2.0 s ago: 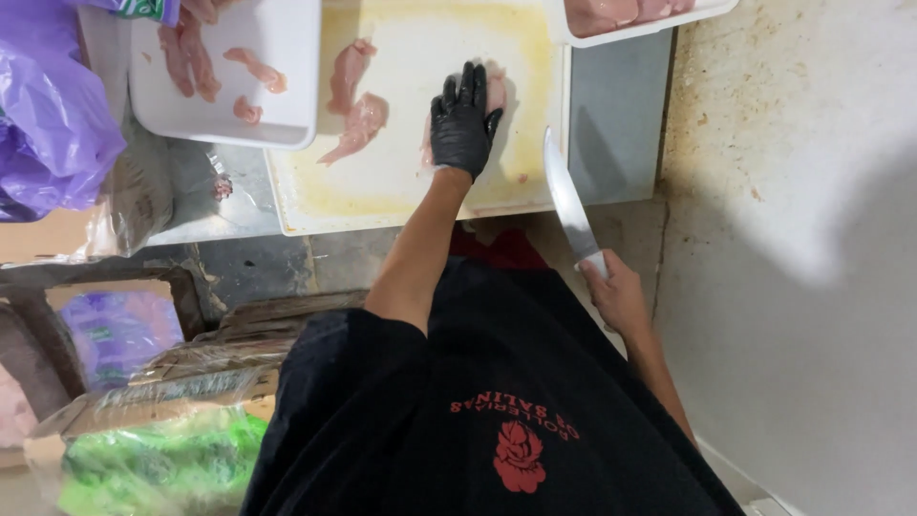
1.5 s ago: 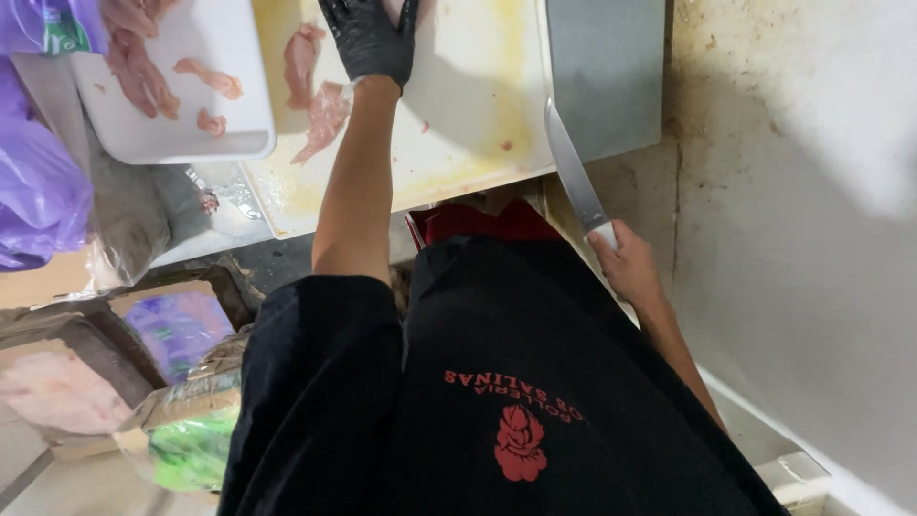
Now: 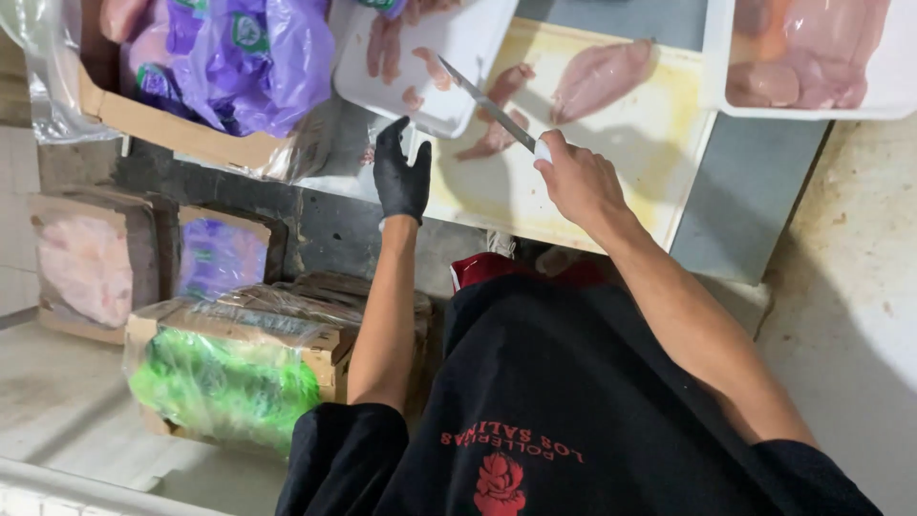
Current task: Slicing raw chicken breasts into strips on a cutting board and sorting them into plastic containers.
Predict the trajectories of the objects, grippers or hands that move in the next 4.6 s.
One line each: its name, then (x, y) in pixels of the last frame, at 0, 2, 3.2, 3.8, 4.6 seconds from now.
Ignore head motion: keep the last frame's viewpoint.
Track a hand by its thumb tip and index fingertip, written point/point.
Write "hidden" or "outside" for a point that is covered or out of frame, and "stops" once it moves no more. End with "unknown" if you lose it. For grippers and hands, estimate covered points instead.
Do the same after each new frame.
white-handled knife: (502, 118) (804, 474) (622, 199) (607, 225) (612, 245)
small raw chicken strip: (496, 136) (611, 154) (622, 152) (620, 153) (598, 165)
left hand: (427, 144)/(405, 118) (586, 187)/(596, 169) (618, 166)/(624, 126) (612, 175)/(617, 129) (589, 148)/(600, 143)
right hand: (543, 166)/(547, 146) outside (609, 233)/(610, 235) (601, 254)/(604, 257) (614, 289)/(613, 296)

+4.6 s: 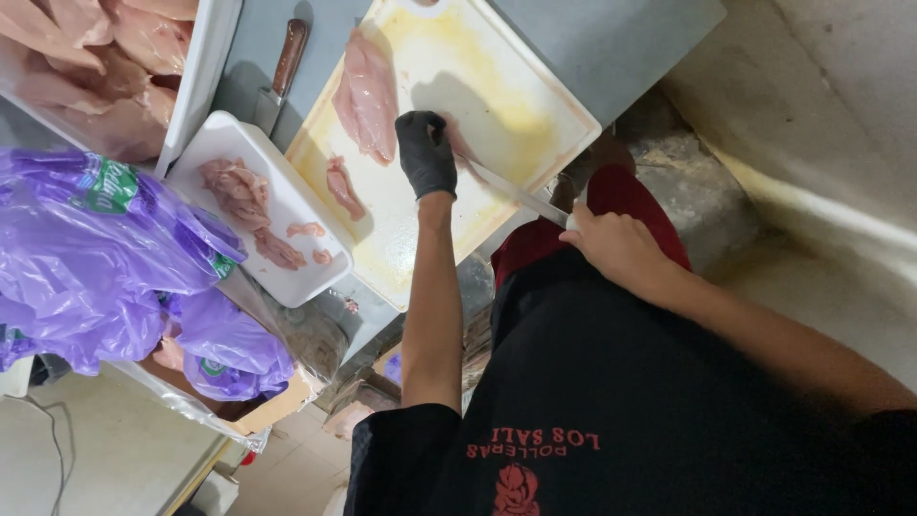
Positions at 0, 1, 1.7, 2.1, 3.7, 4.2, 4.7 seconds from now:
white-handled knife: (521, 196) (497, 175) (545, 174) (551, 169) hidden (542, 203) (547, 175)
small raw chicken strip: (454, 138) (454, 142) (453, 137) (441, 136) (374, 261) (449, 230) outside
left hand: (438, 131)/(437, 121) (446, 147)/(432, 134) (450, 136)/(427, 131) (443, 137)/(429, 129) (345, 264)/(380, 246) (449, 233)/(450, 229) outside
right hand: (559, 232)/(580, 221) (531, 214)/(561, 207) (575, 225)/(612, 223) (586, 214)/(619, 219) unknown

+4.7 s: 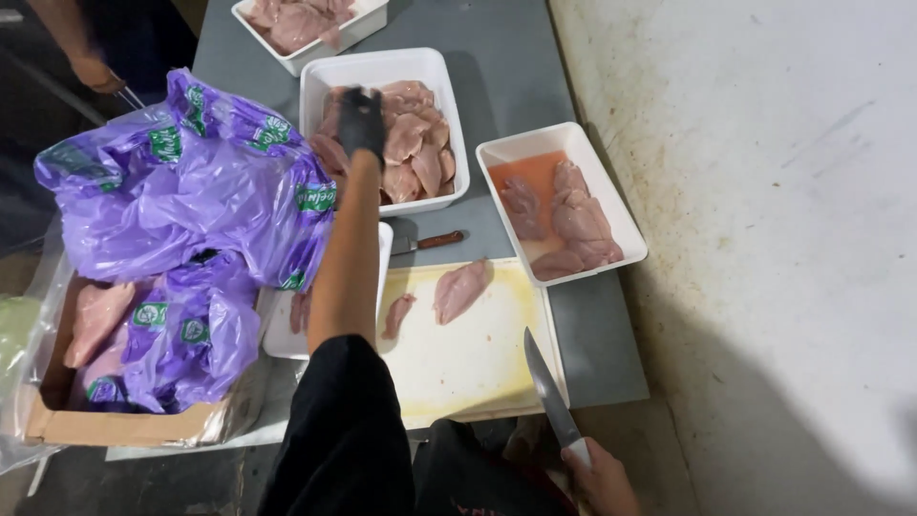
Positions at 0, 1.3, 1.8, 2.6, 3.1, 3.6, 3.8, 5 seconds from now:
white-handled knife: (555, 404) (554, 411) (573, 398) (599, 350) (625, 332) (622, 363) (610, 368) (602, 352)
large raw chicken breast: (460, 290) (452, 282) (445, 296) (470, 323) (473, 331) (486, 346) (480, 345) (489, 332)
left hand: (377, 108)/(371, 98) (492, 279)/(476, 259) (482, 270)/(475, 271) (484, 333)/(471, 307) (487, 318)/(477, 328) (510, 331)/(518, 343) (497, 352)/(486, 338) (483, 316)/(481, 318)
right hand: (564, 448)/(569, 461) (563, 455)/(577, 461) (589, 438)/(595, 445) (620, 382)/(623, 389) (646, 369)/(645, 379) (644, 395)/(655, 413) (634, 404)/(641, 403) (626, 383)/(626, 381)

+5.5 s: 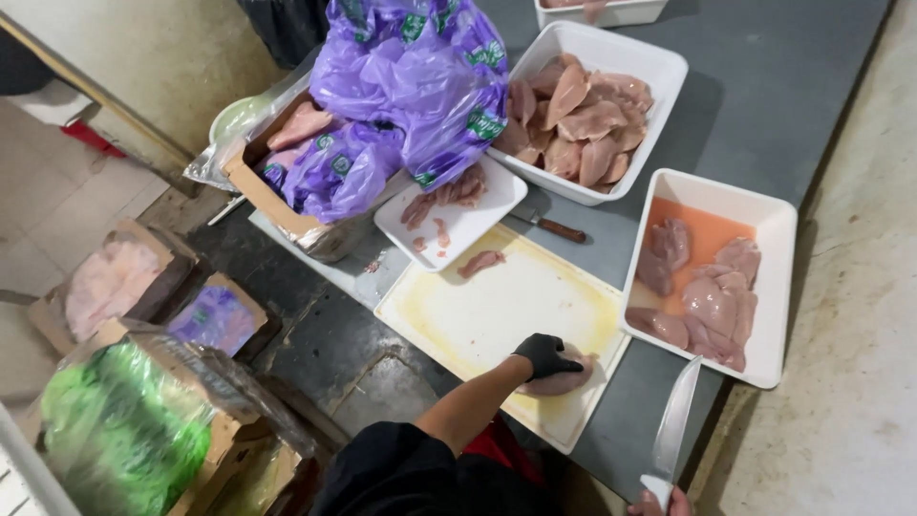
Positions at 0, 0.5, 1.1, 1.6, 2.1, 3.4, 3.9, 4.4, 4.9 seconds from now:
white-handled knife: (638, 479) outside (587, 447) (584, 446) (563, 441) (548, 436) (530, 434) (464, 439) (540, 423)
large raw chicken breast: (556, 377) (546, 384) (574, 384) (596, 397) (600, 403) hidden hidden (575, 410) (575, 410)
left hand: (593, 383)/(563, 362) (605, 406)/(616, 387) (546, 382)/(565, 361) (568, 414)/(592, 404) (560, 410)/(585, 403) unknown

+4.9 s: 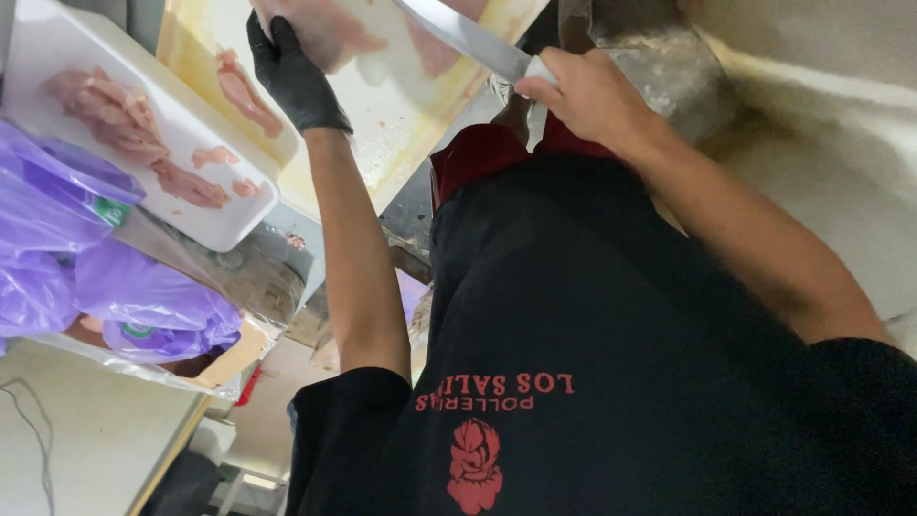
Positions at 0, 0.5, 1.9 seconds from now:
white-handled knife: (480, 44) (479, 12) hidden
thin raw chicken fillet slice: (318, 26) (303, 45) hidden
left hand: (276, 19)/(259, 4) (260, 23)/(254, 22) (444, 325)/(441, 323)
right hand: (517, 89)/(545, 93) (536, 70)/(560, 82) (315, 237)/(299, 242)

